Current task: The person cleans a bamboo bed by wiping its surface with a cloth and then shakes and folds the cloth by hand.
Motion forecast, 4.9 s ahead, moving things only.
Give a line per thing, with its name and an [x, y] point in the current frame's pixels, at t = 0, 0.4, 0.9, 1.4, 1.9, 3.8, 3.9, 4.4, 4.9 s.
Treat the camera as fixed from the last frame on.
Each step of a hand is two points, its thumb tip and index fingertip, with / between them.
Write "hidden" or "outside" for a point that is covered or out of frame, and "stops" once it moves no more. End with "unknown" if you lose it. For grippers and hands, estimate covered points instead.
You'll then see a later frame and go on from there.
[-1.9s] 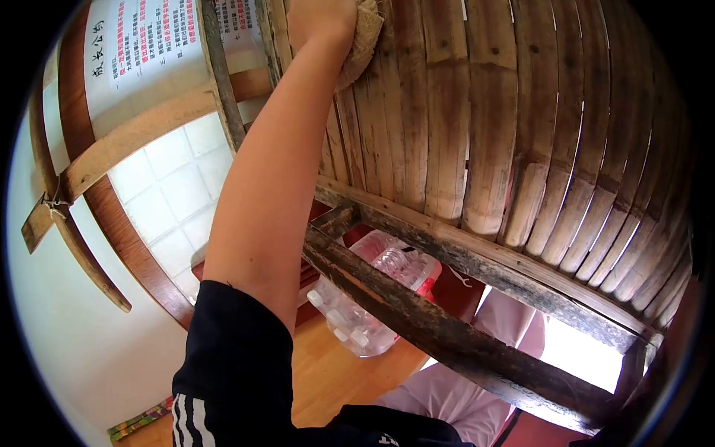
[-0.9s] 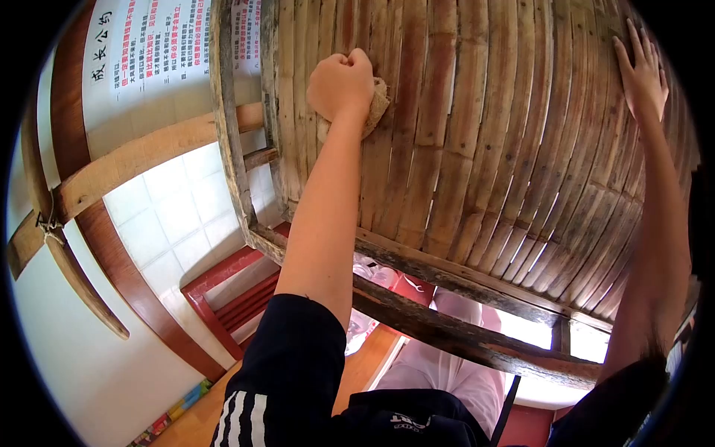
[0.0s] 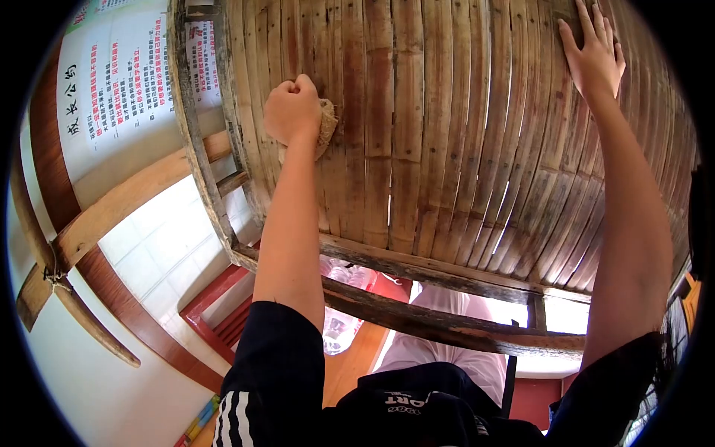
beige wiping cloth: [321, 125] [322, 126] [323, 126] [324, 128] [356, 187] outside outside outside outside
left hand: [298, 84]/[303, 103] [298, 85]/[304, 104] [298, 85]/[304, 103] [300, 80]/[303, 108] [402, 149]/[383, 174] outside outside outside outside

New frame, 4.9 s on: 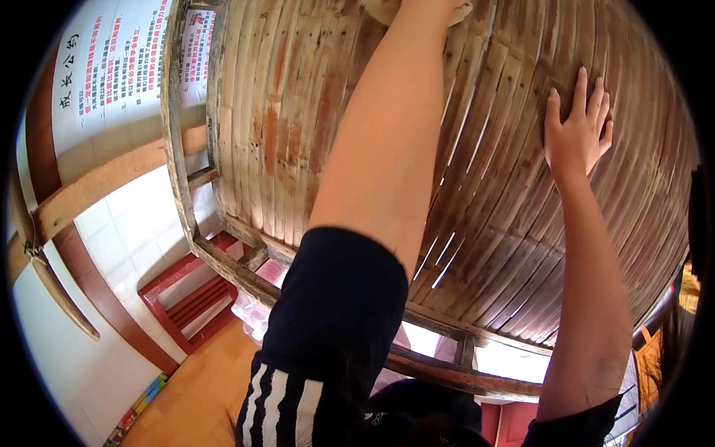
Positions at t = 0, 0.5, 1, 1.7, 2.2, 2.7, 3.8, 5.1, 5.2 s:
beige wiping cloth: [413, 8] [391, 232] [387, 224] [384, 211] [374, 216] [377, 217] [373, 209] [369, 105] [372, 101]
left hand: outside [417, 179]/[403, 195] [412, 170]/[405, 188] [403, 150]/[394, 177] [423, 160]/[407, 178] [417, 154]/[404, 171] [265, 151]/[241, 137] stops
right hand: [556, 92]/[584, 70] [560, 97]/[595, 82] [558, 93]/[592, 75] [555, 92]/[585, 69] [555, 91]/[585, 67] [559, 90]/[586, 68] [562, 90]/[587, 68] [377, 91]/[379, 77] [378, 87]/[379, 70]

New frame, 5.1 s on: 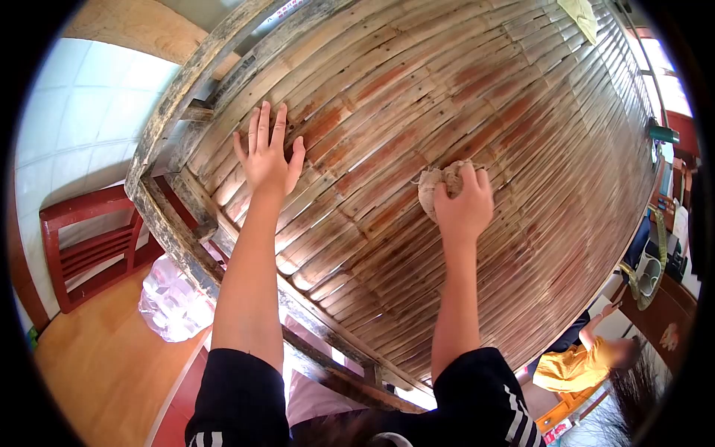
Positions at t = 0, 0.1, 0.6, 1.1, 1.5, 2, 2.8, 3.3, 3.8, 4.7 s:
beige wiping cloth: [441, 188] [438, 183] [431, 168] [436, 168] [433, 172] [435, 172] [427, 182] [395, 213] [400, 228] outside
left hand: [294, 139]/[283, 106] [294, 139]/[283, 105] [297, 139]/[283, 105] [295, 137]/[282, 104] [294, 139]/[283, 105] [295, 138]/[284, 105] [296, 138]/[281, 105] [297, 139]/[279, 105] [300, 138]/[282, 103] [379, 369]/[384, 364]
right hand: [447, 181]/[459, 177] [444, 175]/[455, 167] [434, 150]/[437, 141] [431, 148]/[433, 138] [434, 146]/[445, 141] [439, 144]/[450, 142] [432, 155]/[444, 158] [406, 194]/[417, 197] [399, 205]/[409, 196] outside

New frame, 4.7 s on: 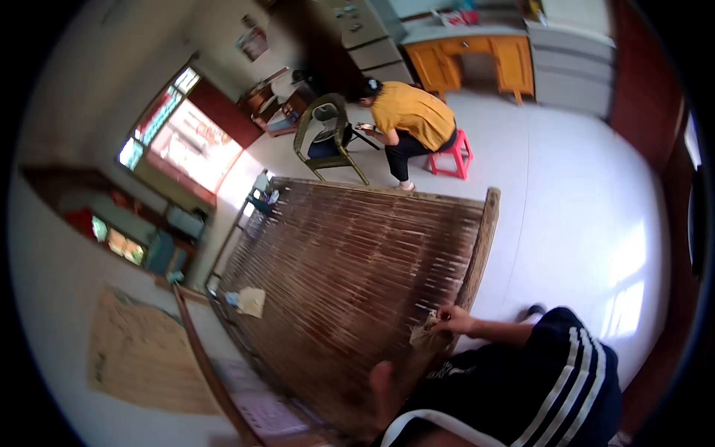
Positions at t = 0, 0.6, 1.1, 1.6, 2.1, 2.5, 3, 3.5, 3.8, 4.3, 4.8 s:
beige wiping cloth: [426, 330] [545, 225] [546, 169] [502, 136] [480, 109] [469, 121] [410, 127] [379, 139] [354, 143] [300, 147] [336, 146]
left hand: [389, 367]/[390, 364] [532, 220]/[527, 225] [535, 165]/[531, 168] [483, 142]/[481, 143] [468, 119]/[467, 121] [457, 124]/[456, 123] [389, 136]/[389, 136] [366, 160]/[365, 160] [330, 159]/[330, 157] [284, 154]/[284, 155] [333, 127]/[332, 126]
right hand: [432, 331]/[440, 323] [560, 226]/[559, 221] [572, 176]/[574, 175] [524, 128]/[525, 127] [500, 101]/[499, 104] [486, 118]/[484, 118] [428, 117]/[428, 117] [377, 129]/[377, 131] [357, 133]/[357, 135] [355, 131]/[355, 134] [346, 159]/[347, 166]

